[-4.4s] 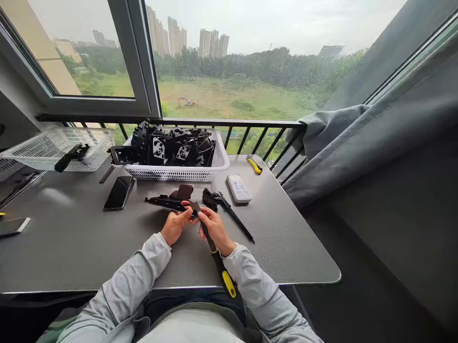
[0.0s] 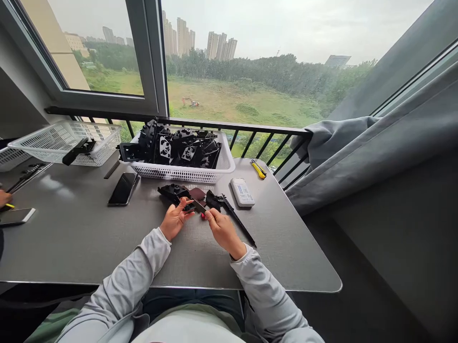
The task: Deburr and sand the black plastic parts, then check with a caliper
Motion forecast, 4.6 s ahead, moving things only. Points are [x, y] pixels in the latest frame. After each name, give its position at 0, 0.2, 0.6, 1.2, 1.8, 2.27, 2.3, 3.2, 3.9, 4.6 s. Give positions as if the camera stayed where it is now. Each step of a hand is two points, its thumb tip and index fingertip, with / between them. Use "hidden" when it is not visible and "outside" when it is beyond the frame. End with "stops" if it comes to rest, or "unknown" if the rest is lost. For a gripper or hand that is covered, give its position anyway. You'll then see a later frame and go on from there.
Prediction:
metal file with black and yellow handle: [219, 227] [219, 226] [222, 226] [224, 227] [226, 220] [213, 242] [212, 243] [210, 246] stops
right hand: [206, 211]/[206, 221] [204, 212]/[202, 218] [207, 212]/[204, 217] [208, 213]/[205, 217] [214, 210]/[215, 208] [201, 210]/[196, 217] [199, 211]/[195, 218] [198, 213]/[192, 220] [199, 213]/[192, 220] [196, 216]/[190, 223]

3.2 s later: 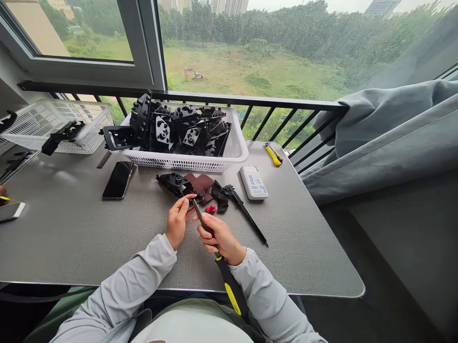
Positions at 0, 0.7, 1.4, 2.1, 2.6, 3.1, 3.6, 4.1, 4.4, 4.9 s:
black plastic bracket: [177, 187] [176, 187] [177, 187] [178, 189] [177, 189] [178, 189] [177, 188] [169, 185] [192, 194] [197, 190]
left hand: [189, 198]/[193, 196] [191, 200]/[187, 199] [180, 198]/[184, 201] [192, 203]/[183, 201] [184, 198]/[179, 202] [187, 200]/[182, 199] [191, 202]/[174, 196] [183, 204]/[164, 199] [186, 209]/[176, 194] [185, 196]/[181, 190]

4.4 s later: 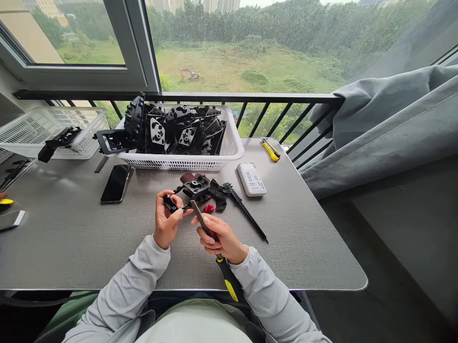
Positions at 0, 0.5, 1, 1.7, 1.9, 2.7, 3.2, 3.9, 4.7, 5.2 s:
black plastic bracket: [188, 193] [193, 189] [198, 190] [198, 190] [198, 190] [195, 192] stops
left hand: [182, 209]/[172, 194] [181, 196]/[177, 190] [180, 198]/[184, 196] [182, 199]/[185, 197] [181, 199]/[185, 197] [187, 201]/[176, 200] [181, 205]/[178, 202] [184, 202]/[176, 201] [184, 199]/[175, 201] [187, 200]/[174, 200]
right hand: [203, 216]/[192, 223] [200, 214]/[192, 219] [193, 219]/[193, 222] [192, 220]/[192, 221] [191, 222]/[191, 223] [192, 219]/[193, 221] [190, 221]/[191, 223] [190, 220]/[191, 223] [191, 220]/[191, 223] [197, 214]/[195, 216]

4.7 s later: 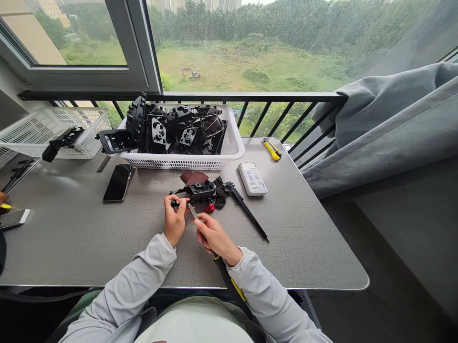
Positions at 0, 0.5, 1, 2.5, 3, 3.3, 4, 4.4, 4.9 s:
metal file with black and yellow handle: [215, 253] [216, 248] [223, 237] [216, 251] [215, 253] [219, 245] stops
black plastic bracket: [195, 192] [195, 193] [194, 192] [192, 193] [192, 194] [191, 196] [191, 192] [185, 196] [181, 195]
left hand: [185, 198]/[177, 201] [188, 199]/[175, 199] [177, 195]/[168, 194] [188, 205]/[176, 199] [186, 204]/[172, 198] [187, 202]/[167, 197] [183, 198]/[165, 184] [194, 205]/[191, 202] [193, 205]/[190, 202]
right hand: [192, 219]/[192, 222] [198, 213]/[196, 215] [218, 201]/[214, 199] [195, 217]/[195, 218] [195, 217]/[192, 218] [210, 208]/[206, 205] [215, 206]/[209, 200] [210, 208]/[203, 204] [212, 207]/[205, 208]

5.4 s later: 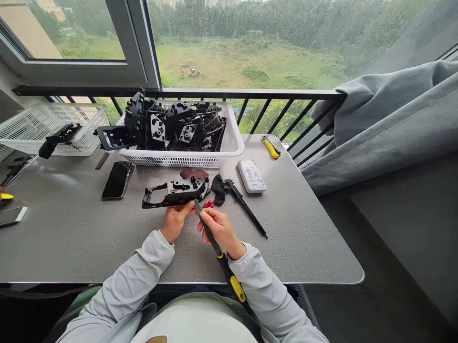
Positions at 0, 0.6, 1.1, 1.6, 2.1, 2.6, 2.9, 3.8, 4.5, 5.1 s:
black plastic bracket: [177, 193] [183, 190] [185, 191] [178, 187] [179, 188] [182, 188] [187, 190] [181, 186] stops
left hand: [195, 202]/[193, 200] [191, 198]/[186, 196] [197, 202]/[190, 197] [189, 195]/[184, 194] [192, 197]/[187, 196] [191, 196]/[185, 195] [195, 200]/[188, 194] [193, 199]/[185, 191] stops
right hand: [200, 211]/[198, 216] [212, 202]/[205, 205] [207, 205]/[198, 206] [201, 212]/[192, 210] [199, 214]/[192, 211] [205, 207]/[198, 204] [201, 210]/[192, 205] [200, 212]/[195, 210] [201, 211]/[195, 208] [205, 204]/[205, 204]

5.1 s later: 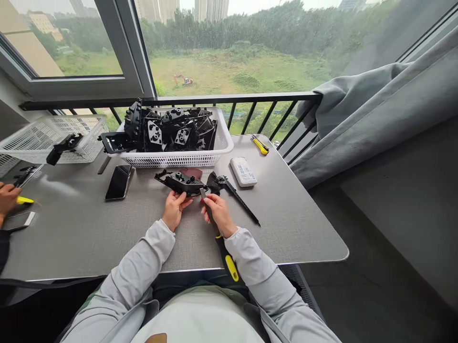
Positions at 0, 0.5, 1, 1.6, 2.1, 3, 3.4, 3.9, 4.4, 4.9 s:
metal file with black and yellow handle: [218, 234] [218, 228] [215, 224] [216, 223] [217, 233] [220, 263] [229, 251] [231, 259] [226, 290] [232, 302]
black plastic bracket: [182, 183] [181, 188] [175, 186] [170, 186] [168, 188] [176, 197] [175, 197] [187, 203] [193, 205] [198, 207]
left hand: [188, 192]/[182, 189] [183, 192]/[177, 191] [186, 194]/[163, 185] [179, 187]/[164, 182] [183, 192]/[159, 187] [186, 207]/[188, 202] [192, 213]/[193, 208] [192, 220]/[187, 216] [194, 235]/[183, 228] [194, 241]/[183, 233]
right hand: [202, 197]/[202, 198] [207, 191]/[205, 189] [201, 193]/[198, 196] [203, 191]/[199, 190] unknown

